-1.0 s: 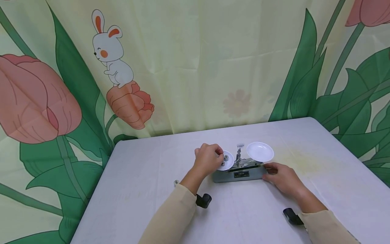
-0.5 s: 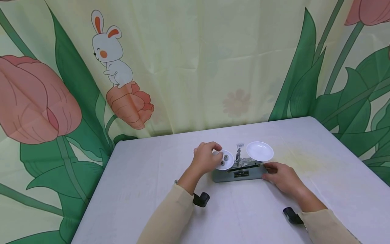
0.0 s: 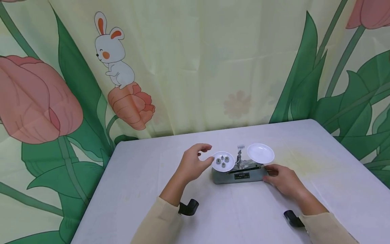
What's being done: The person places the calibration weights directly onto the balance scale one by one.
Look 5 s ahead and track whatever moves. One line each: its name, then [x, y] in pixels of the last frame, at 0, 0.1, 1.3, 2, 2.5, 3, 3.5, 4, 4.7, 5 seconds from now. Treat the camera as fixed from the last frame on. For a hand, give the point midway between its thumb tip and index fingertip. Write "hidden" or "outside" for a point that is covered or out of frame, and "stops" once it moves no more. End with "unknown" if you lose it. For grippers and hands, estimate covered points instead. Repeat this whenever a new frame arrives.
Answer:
large silver calibration weight: [177, 183] [177, 183] [177, 183] [177, 183] [181, 179] [188, 173] [202, 165] [220, 155] [245, 145] [252, 145]
left hand: [214, 153] [207, 157] [179, 184] [181, 184] [184, 180] [192, 174] [206, 166] [224, 157] [251, 147] [257, 146]

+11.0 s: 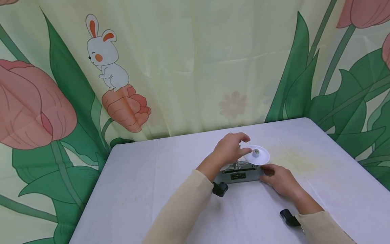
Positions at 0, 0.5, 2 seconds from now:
left hand: [253, 146] [233, 151] unknown

